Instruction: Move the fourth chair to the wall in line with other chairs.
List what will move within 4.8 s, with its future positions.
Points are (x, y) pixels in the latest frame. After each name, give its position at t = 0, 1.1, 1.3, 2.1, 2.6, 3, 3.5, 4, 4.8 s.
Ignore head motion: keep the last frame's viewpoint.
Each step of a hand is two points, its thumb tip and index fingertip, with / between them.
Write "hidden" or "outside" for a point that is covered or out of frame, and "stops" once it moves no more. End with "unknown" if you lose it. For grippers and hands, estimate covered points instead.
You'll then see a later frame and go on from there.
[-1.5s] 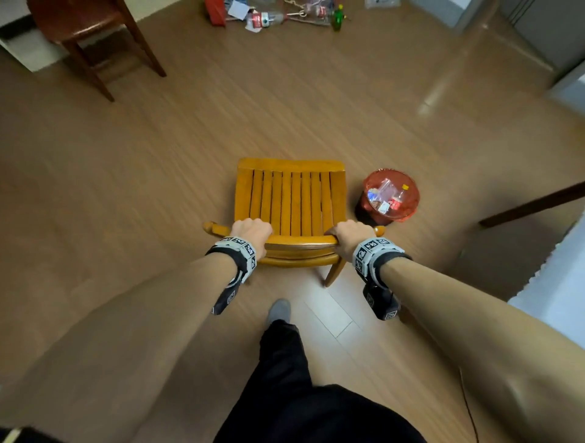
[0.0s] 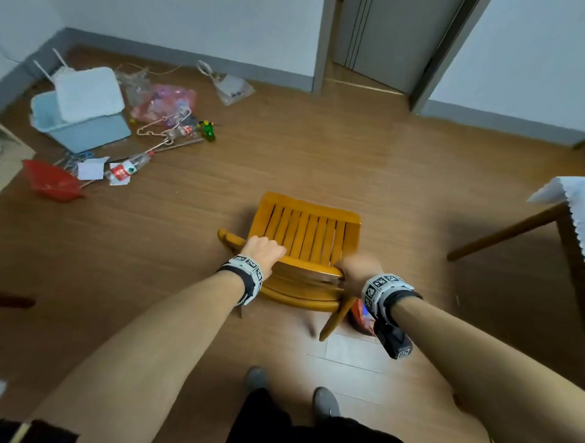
yellow wooden slatted chair: (300, 256) (334, 180) (338, 178) (346, 174) (341, 174) (349, 177) (403, 169) (456, 164) (539, 151)
left hand: (267, 263)/(280, 251) (335, 80)/(343, 80) (340, 77)/(351, 78) (341, 82)/(352, 82) (321, 85)/(328, 89) (318, 94)/(326, 102) (387, 92)/(394, 98) (475, 78)/(482, 86) outside
right hand: (338, 278)/(337, 280) (361, 122)/(367, 123) (359, 117)/(369, 118) (358, 110)/(361, 112) (331, 116)/(334, 117) (334, 131)/(331, 130) (407, 125)/(404, 125) (497, 110)/(492, 109) outside

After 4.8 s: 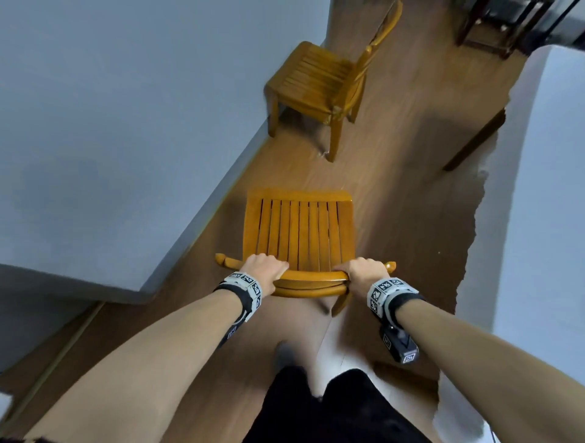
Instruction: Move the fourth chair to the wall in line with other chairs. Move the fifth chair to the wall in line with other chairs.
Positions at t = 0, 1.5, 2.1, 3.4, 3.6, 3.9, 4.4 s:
yellow wooden slatted chair: (300, 245) (284, 142) (289, 145) (292, 142) (292, 142) (292, 142) hidden
left hand: (271, 280)/(284, 270) (334, 99)/(330, 100) (348, 108)/(342, 102) (306, 91)/(289, 91) (288, 124)/(270, 126) (273, 225)/(251, 230) outside
right hand: (351, 281)/(332, 279) (353, 71)/(340, 78) (365, 78)/(351, 84) (317, 65)/(304, 74) (292, 89)/(277, 100) (256, 160)/(239, 176) (193, 358)/(185, 388)

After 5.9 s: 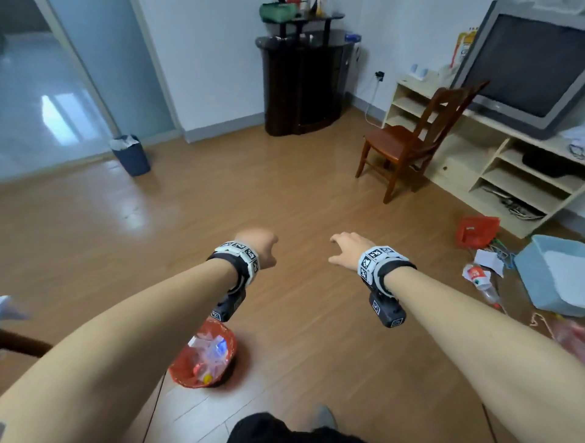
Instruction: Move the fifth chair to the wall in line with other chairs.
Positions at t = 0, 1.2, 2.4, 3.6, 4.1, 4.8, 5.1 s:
left hand: (272, 259)/(275, 243) (80, 149)/(73, 146) outside outside outside outside outside
right hand: (330, 258)/(332, 239) (122, 137)/(116, 134) outside outside outside outside outside

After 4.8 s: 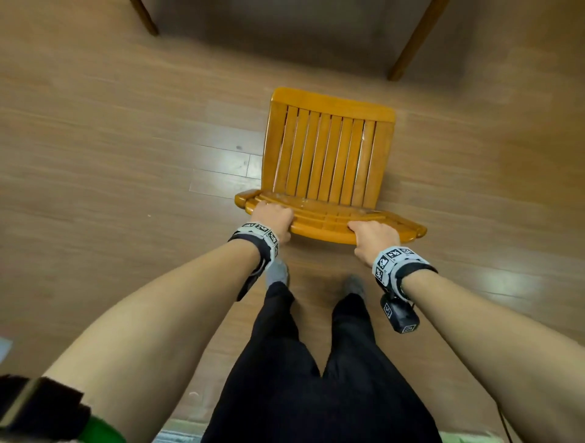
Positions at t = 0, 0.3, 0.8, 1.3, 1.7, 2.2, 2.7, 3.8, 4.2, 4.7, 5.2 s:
yellow wooden slatted chair: (324, 172) (330, 154) (333, 123) (310, 96) (258, 93) (190, 88) (115, 60) outside outside outside outside
left hand: (286, 229)/(285, 224) (305, 194)/(304, 193) (342, 102)/(337, 100) (342, 60)/(338, 61) (294, 52)/(287, 56) (170, 21)/(168, 26) outside outside outside outside outside
right hand: (360, 244)/(353, 236) (386, 203)/(373, 197) (422, 94)/(403, 91) (409, 24)/(395, 31) outside/(323, 4) outside outside outside outside outside outside

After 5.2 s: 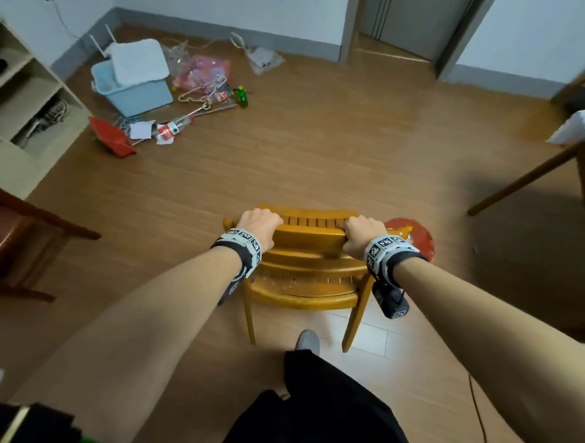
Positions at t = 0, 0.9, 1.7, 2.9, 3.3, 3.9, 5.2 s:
yellow wooden slatted chair: (306, 260) (272, 254) (319, 172) (416, 73) (462, 52) (542, 35) outside
left hand: (268, 237)/(280, 222) (253, 262)/(266, 257) (286, 162)/(295, 162) (380, 67)/(384, 72) (433, 46)/(437, 52) (520, 16)/(521, 22) outside
right hand: (346, 244)/(339, 240) (322, 290)/(316, 288) (339, 193)/(335, 184) (408, 101)/(403, 98) (462, 75)/(454, 76) (550, 50)/(543, 50) outside

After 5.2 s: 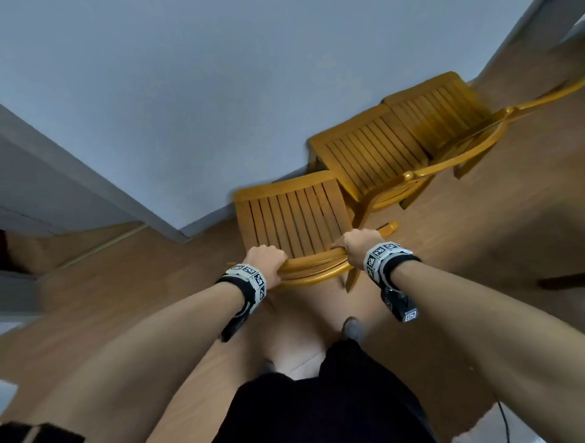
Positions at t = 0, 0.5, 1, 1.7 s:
yellow wooden slatted chair: (297, 228) (316, 192) (303, 168) (312, 185)
left hand: (279, 274)/(281, 267) (322, 243)/(323, 236) (295, 219)/(295, 217) (311, 247)/(313, 240)
right hand: (345, 252)/(335, 254) (376, 213)/(367, 213) (343, 193)/(335, 196) (361, 217)/(349, 216)

